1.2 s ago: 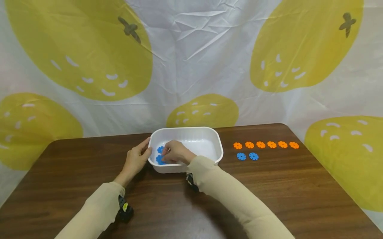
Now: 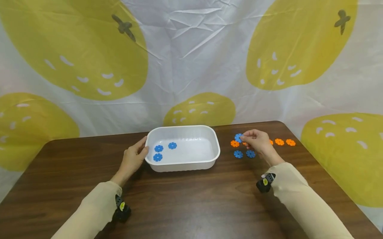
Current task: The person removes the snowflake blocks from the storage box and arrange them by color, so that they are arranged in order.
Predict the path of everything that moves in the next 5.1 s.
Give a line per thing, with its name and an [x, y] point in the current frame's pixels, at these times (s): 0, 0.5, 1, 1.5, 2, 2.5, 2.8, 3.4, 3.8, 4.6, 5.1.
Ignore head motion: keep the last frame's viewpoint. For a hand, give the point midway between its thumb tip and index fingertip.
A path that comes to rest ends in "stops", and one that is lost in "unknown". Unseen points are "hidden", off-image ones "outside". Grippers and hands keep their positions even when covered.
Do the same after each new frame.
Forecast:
blue snowflake block: [239, 138] [261, 150] [261, 153] stops
right hand: [241, 136] [261, 148] [261, 151] [262, 152] [262, 152] [262, 151] [251, 141] [185, 142] [167, 150] [163, 155] [163, 155]

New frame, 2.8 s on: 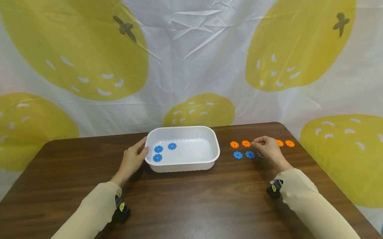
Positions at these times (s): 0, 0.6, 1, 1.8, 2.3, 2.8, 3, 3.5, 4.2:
blue snowflake block: [157, 158] [157, 158] [157, 158] [157, 158] [156, 158] [156, 158] [157, 158] [166, 147] [202, 135]
right hand: [250, 142] [185, 143] [167, 150] [163, 155] [163, 156] [163, 155] [164, 153] [172, 145] [206, 133]

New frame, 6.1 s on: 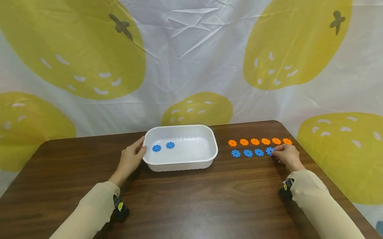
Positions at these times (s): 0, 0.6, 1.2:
right hand: [270, 151] [270, 152] [257, 139]

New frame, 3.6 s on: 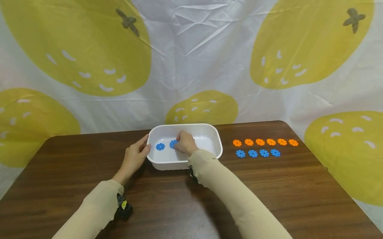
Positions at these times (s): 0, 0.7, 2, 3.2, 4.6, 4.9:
blue snowflake block: [174, 144] [178, 137] [270, 137] [288, 151] stops
right hand: [180, 143] [184, 135] [270, 136] [286, 151] [279, 142] [248, 131]

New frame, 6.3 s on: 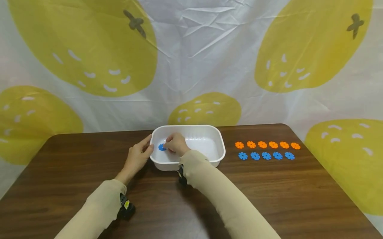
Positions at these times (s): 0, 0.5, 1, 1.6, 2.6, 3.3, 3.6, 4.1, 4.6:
blue snowflake block: [162, 147] [163, 147] [163, 147] [163, 146] [176, 134] [222, 131] [250, 135] [293, 146] [300, 153]
right hand: [169, 144] [169, 145] [169, 146] [170, 145] [181, 132] [225, 130] [253, 134] [290, 145] [297, 152]

